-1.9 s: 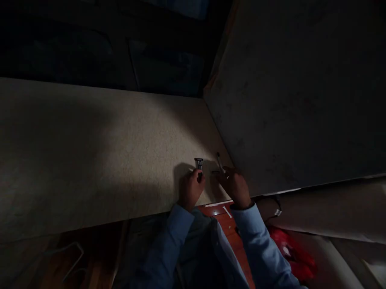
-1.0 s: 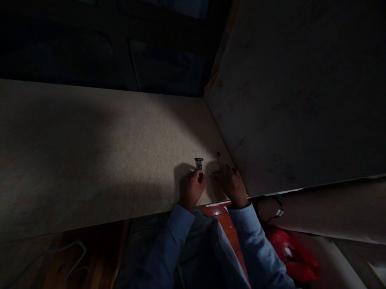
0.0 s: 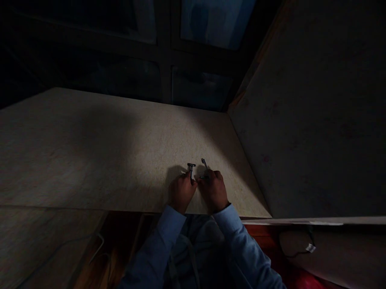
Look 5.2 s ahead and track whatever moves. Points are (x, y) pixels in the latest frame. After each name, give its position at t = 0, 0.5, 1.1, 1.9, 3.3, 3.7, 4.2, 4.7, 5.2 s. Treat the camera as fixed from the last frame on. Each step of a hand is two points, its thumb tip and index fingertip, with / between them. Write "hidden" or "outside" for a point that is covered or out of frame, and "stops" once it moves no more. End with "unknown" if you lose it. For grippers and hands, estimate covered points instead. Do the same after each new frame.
metal razor handle: (191, 174) (144, 168) (136, 169) (135, 166) (136, 168) (137, 164) (143, 167) (190, 174) (196, 180)
white toothbrush: (207, 169) (162, 164) (154, 168) stops
razor cartridge in clear case: (202, 177) (152, 170) (146, 171) stops
dark razor cartridge with green strip: (191, 165) (145, 159) (138, 158) (140, 157) (141, 156) (140, 156) (142, 150) (188, 158) (200, 166)
left hand: (192, 180)/(191, 177) (145, 175)/(144, 174) (136, 172)/(137, 170) (132, 174)/(131, 170) (158, 190)/(156, 201) (135, 166)/(131, 166) (143, 165)/(143, 165) (190, 170)/(190, 167) (196, 167)/(201, 174)
right hand: (200, 178)/(204, 172) (157, 171)/(156, 167) (156, 172)/(151, 175) (200, 169)/(197, 169) (198, 171)/(194, 172) (197, 172)/(194, 172) (197, 173)/(193, 173) (203, 169)/(199, 170) (206, 171)/(203, 165)

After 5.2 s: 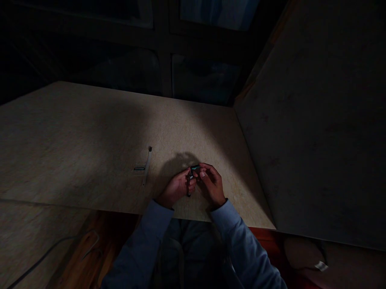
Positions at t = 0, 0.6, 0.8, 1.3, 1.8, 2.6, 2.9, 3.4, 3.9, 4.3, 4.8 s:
metal razor handle: (189, 182) (191, 184) (191, 184) (191, 184) (191, 183) (191, 184) (191, 184) (191, 183) (198, 183) (225, 191) (238, 196)
dark razor cartridge with green strip: (195, 168) (197, 170) (197, 170) (198, 171) (199, 171) (200, 172) (201, 172) (203, 172) (232, 185) (254, 197) (254, 195)
left hand: (191, 168)/(195, 176) (194, 171)/(198, 176) (195, 172)/(199, 177) (194, 171)/(198, 179) (195, 173)/(197, 179) (196, 173)/(198, 182) (196, 173)/(199, 182) (195, 173)/(199, 180) (201, 177)/(204, 176) (234, 184)/(228, 184) (244, 188)/(240, 190)
right hand: (201, 173)/(199, 166) (199, 176)/(199, 167) (200, 174)/(199, 168) (202, 175)/(198, 167) (202, 175)/(198, 168) (203, 176)/(200, 169) (204, 176)/(200, 169) (206, 177)/(203, 169) (232, 190)/(230, 184) (252, 201)/(252, 194) (252, 199)/(251, 192)

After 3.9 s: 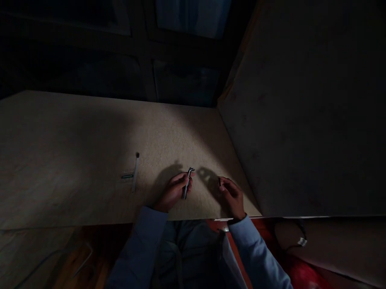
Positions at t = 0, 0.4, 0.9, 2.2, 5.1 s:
metal razor handle: (188, 183) (215, 187) (228, 191) (184, 183) hidden
dark razor cartridge with green strip: (220, 181) (241, 189) (240, 188) (218, 183) hidden
left hand: (190, 177)/(194, 176) (221, 179)/(217, 181) (231, 183)/(228, 185) (186, 177)/(186, 177) unknown
right hand: (220, 186)/(218, 181) (239, 193)/(239, 188) (239, 192)/(238, 186) (216, 190)/(216, 179) (130, 183)/(131, 180)

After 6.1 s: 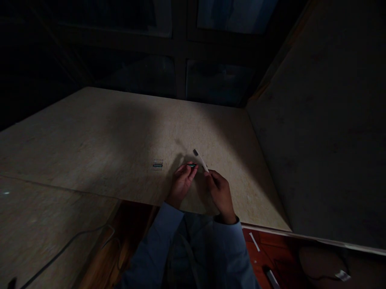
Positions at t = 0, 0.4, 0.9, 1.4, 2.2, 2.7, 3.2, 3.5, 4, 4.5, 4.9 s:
white toothbrush: (205, 167) (202, 171) (208, 174) (205, 175) (207, 174) (208, 175) (209, 175) (202, 178) (204, 177) (208, 175) (203, 178)
right hand: (206, 173)/(201, 174) (203, 179)/(199, 173) (211, 181)/(207, 175) (209, 183)/(204, 176) (211, 183)/(207, 176) (211, 184)/(207, 177) (211, 185)/(209, 177) (207, 187)/(204, 180) (209, 187)/(206, 179) (211, 185)/(208, 178) (208, 187)/(204, 180)

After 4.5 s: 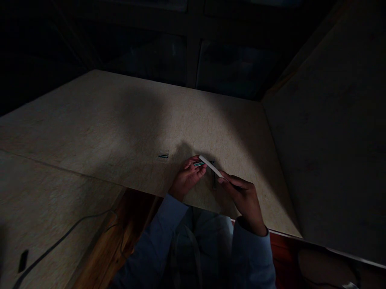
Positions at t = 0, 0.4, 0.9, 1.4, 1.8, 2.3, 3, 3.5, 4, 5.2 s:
white toothbrush: (216, 171) (210, 173) (215, 171) (216, 171) (215, 171) (210, 173) (216, 171) (215, 171) (214, 171) (224, 168)
dark razor cartridge with green strip: (198, 164) (200, 163) (197, 164) (198, 165) (197, 164) (199, 164) (196, 163) (198, 165) (198, 166) (214, 170)
left hand: (196, 162)/(196, 159) (196, 162)/(197, 159) (195, 162)/(196, 159) (195, 162)/(195, 160) (194, 161)/(195, 159) (196, 162)/(197, 159) (193, 160)/(195, 157) (195, 162)/(197, 160) (196, 164)/(198, 161) (215, 178)/(215, 166)
right hand: (219, 181)/(217, 173) (216, 184)/(212, 175) (219, 183)/(216, 174) (219, 182)/(216, 173) (220, 182)/(216, 173) (216, 184)/(212, 175) (220, 182)/(216, 173) (219, 182)/(215, 173) (218, 181)/(214, 174) (216, 173)/(215, 180)

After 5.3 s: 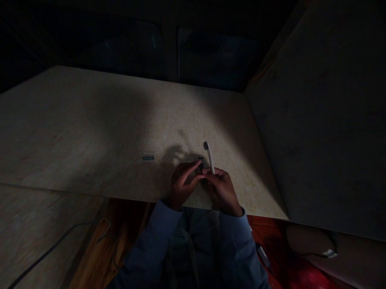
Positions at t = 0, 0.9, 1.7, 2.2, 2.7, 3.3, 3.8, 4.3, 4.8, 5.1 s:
white toothbrush: (212, 165) (208, 166) (210, 166) (215, 161) (218, 160) (226, 165) (219, 166) (217, 167) (211, 173) (213, 176)
dark razor cartridge with green strip: (201, 168) (200, 173) (201, 174) (200, 172) hidden hidden hidden hidden (185, 181) (196, 185)
left hand: (203, 176)/(201, 164) (195, 165)/(208, 185) (197, 168)/(208, 183) (197, 166)/(203, 175) (192, 163)/(194, 163) (175, 220)/(177, 219) (182, 220)/(185, 217) (186, 221)/(187, 222) (182, 184)/(183, 177) (194, 189)/(195, 180)
right hand: (203, 170)/(203, 177) (203, 174)/(207, 184) (205, 174)/(205, 180) (207, 167)/(205, 171) (208, 165)/(206, 167) (216, 169)/(214, 172) (210, 172)/(209, 178) (210, 173)/(207, 177) (203, 185)/(200, 187) (205, 188)/(201, 187)

